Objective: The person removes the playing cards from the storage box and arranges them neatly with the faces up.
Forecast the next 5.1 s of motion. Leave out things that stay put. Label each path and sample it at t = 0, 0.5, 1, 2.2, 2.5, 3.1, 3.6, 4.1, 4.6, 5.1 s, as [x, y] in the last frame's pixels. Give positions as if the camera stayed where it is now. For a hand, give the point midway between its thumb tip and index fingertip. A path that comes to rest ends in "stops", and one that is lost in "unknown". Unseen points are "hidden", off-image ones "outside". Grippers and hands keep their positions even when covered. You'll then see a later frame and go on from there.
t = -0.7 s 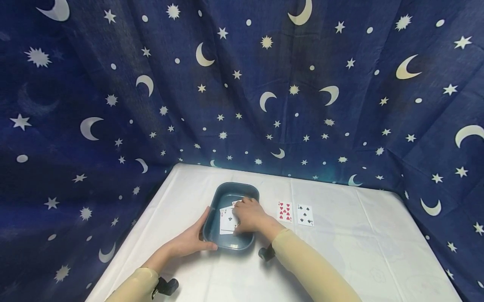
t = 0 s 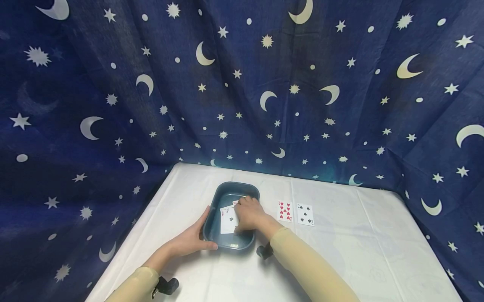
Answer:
ace of clubs playing card: [231, 219] [231, 218] [230, 218] [309, 200] [324, 210] [325, 216] stops
right hand: [237, 224] [236, 222] [235, 222] [316, 201] [330, 212] [333, 219] stops

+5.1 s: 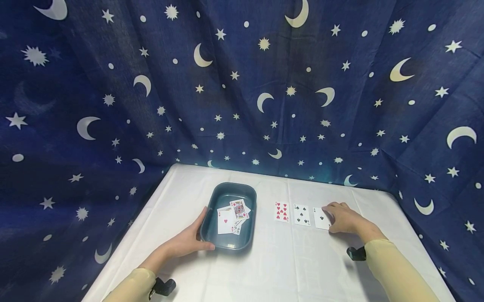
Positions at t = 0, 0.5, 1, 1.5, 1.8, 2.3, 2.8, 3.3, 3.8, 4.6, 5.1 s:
right hand: [330, 222] [329, 212] [302, 201] [265, 202] [245, 209] [231, 221] [229, 222] [229, 223] [229, 223] [229, 223] [228, 219]

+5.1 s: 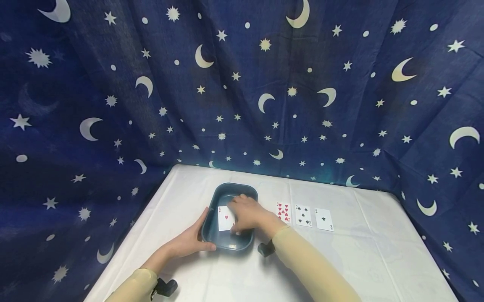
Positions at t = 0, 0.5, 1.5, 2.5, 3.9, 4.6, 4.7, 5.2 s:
ace of hearts playing card: [226, 217] [247, 205] [331, 219] [346, 224] stops
right hand: [230, 220] [252, 206] [336, 222] [353, 228] [352, 227] [349, 220] [346, 216] [312, 202]

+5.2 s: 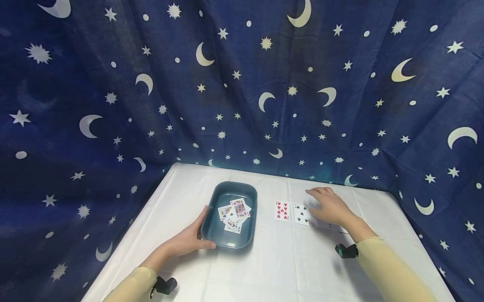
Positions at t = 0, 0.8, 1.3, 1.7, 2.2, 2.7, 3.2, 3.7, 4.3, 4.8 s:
diamond face playing card: [240, 209] [240, 209] [240, 209] [237, 209] [238, 209] [237, 210] [235, 210] [235, 200] [270, 194] [318, 205]
right hand: [311, 201] [249, 201] [242, 211] [245, 212] [245, 213] [244, 213] [240, 213] [240, 203] [275, 195] [323, 206]

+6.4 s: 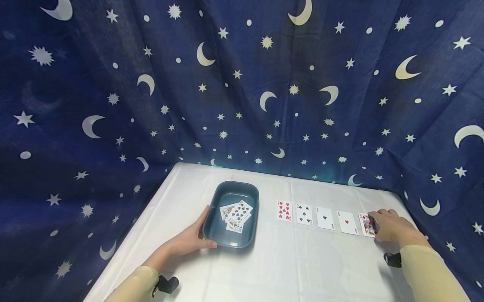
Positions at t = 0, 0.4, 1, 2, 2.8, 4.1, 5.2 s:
ten of spades playing card: [241, 211] [241, 211] [241, 211] [241, 211] [241, 211] [233, 213] [231, 212]
right hand: [378, 229] [377, 230] [375, 227] [285, 204] [241, 212] [236, 216] [235, 215]

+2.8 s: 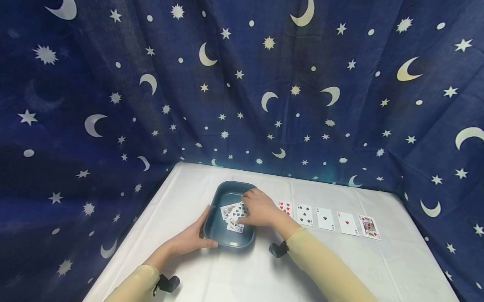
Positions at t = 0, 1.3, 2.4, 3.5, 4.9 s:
ten of spades playing card: [240, 211] [233, 213] [232, 212] [282, 200] [285, 235]
right hand: [242, 212] [237, 216] [236, 215] [287, 202] [290, 237]

